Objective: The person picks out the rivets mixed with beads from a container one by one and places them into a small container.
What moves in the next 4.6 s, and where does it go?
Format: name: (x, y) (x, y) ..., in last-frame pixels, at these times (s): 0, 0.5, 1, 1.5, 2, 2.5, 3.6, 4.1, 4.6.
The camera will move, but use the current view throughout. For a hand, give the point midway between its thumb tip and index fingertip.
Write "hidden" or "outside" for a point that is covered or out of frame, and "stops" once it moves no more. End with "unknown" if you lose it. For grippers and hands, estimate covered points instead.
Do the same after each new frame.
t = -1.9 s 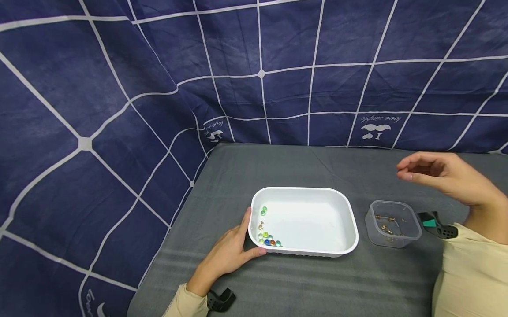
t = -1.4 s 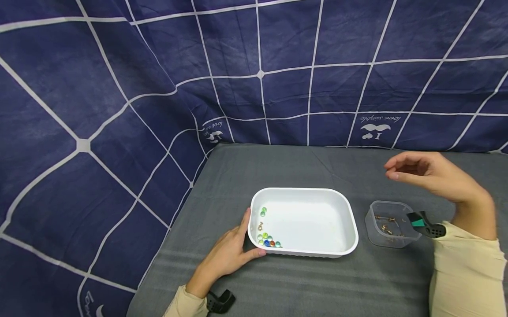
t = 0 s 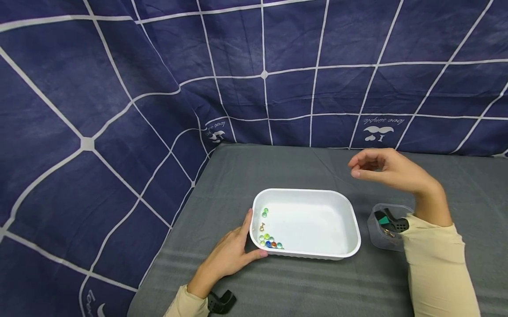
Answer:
right hand: (352, 173) (337, 170) (323, 167) (305, 169) (291, 173) (279, 185) (266, 214) (264, 224) (263, 228)

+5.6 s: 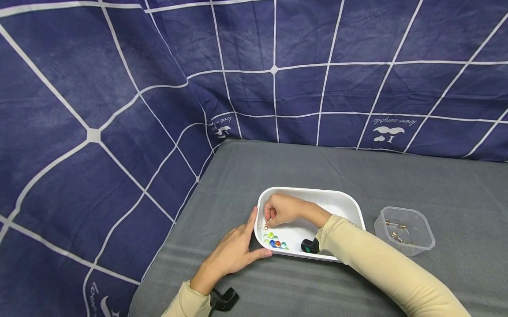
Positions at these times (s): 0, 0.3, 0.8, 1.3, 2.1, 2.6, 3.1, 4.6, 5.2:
small gold metal rivet: (268, 224) (268, 223) (268, 222) (270, 216) (276, 207) (279, 200) (285, 194) (329, 193) (351, 188)
right hand: (266, 228) (266, 227) (267, 227) (271, 220) (275, 211) (279, 204) (285, 199) (329, 199) (351, 195)

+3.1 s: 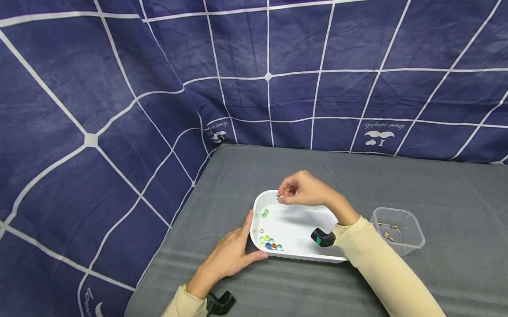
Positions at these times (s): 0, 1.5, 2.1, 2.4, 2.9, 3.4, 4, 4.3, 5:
small gold metal rivet: (279, 196) (322, 194) (342, 190) (351, 187) (369, 183) (390, 180) (411, 179) (421, 178) hidden
right hand: (279, 201) (322, 201) (343, 196) (354, 192) (371, 189) (394, 186) (414, 183) (426, 183) (428, 182)

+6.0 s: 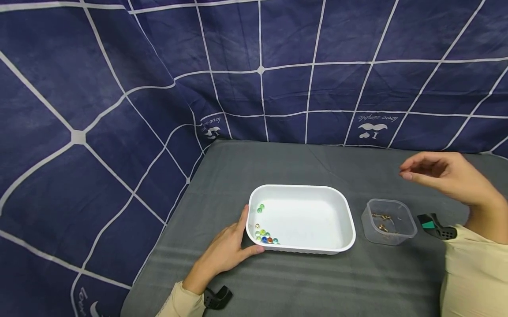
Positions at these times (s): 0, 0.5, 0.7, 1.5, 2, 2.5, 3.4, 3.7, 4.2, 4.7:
right hand: (407, 174) (389, 176) (379, 175) (348, 164) (324, 165) (300, 169) (268, 187) (261, 197) (257, 212) (256, 221)

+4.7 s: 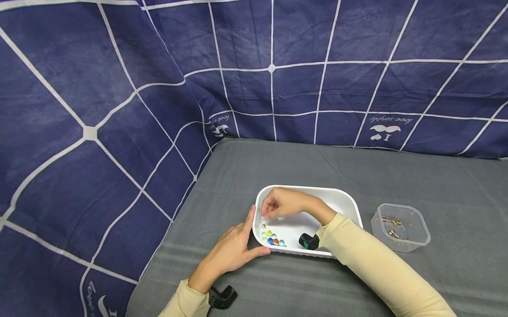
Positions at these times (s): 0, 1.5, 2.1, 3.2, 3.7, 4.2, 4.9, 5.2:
small gold metal rivet: (264, 226) (264, 228) (264, 226) (265, 216) (268, 207) (273, 200) (293, 193) (310, 191)
right hand: (262, 222) (263, 233) (264, 231) (264, 221) (267, 211) (273, 206) (294, 198) (311, 196)

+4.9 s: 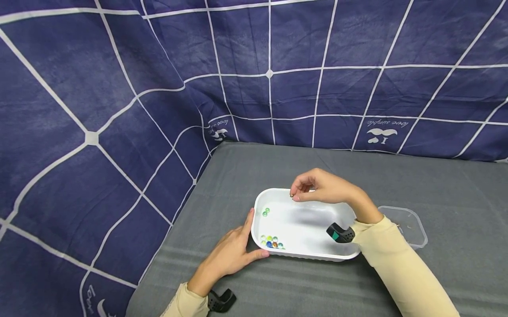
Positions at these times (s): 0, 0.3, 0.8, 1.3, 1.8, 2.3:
small gold metal rivet: (291, 196) (308, 194) (327, 193) (353, 183) (377, 180) (397, 181)
right hand: (292, 201) (308, 199) (329, 196) (355, 186) (381, 183) (402, 183)

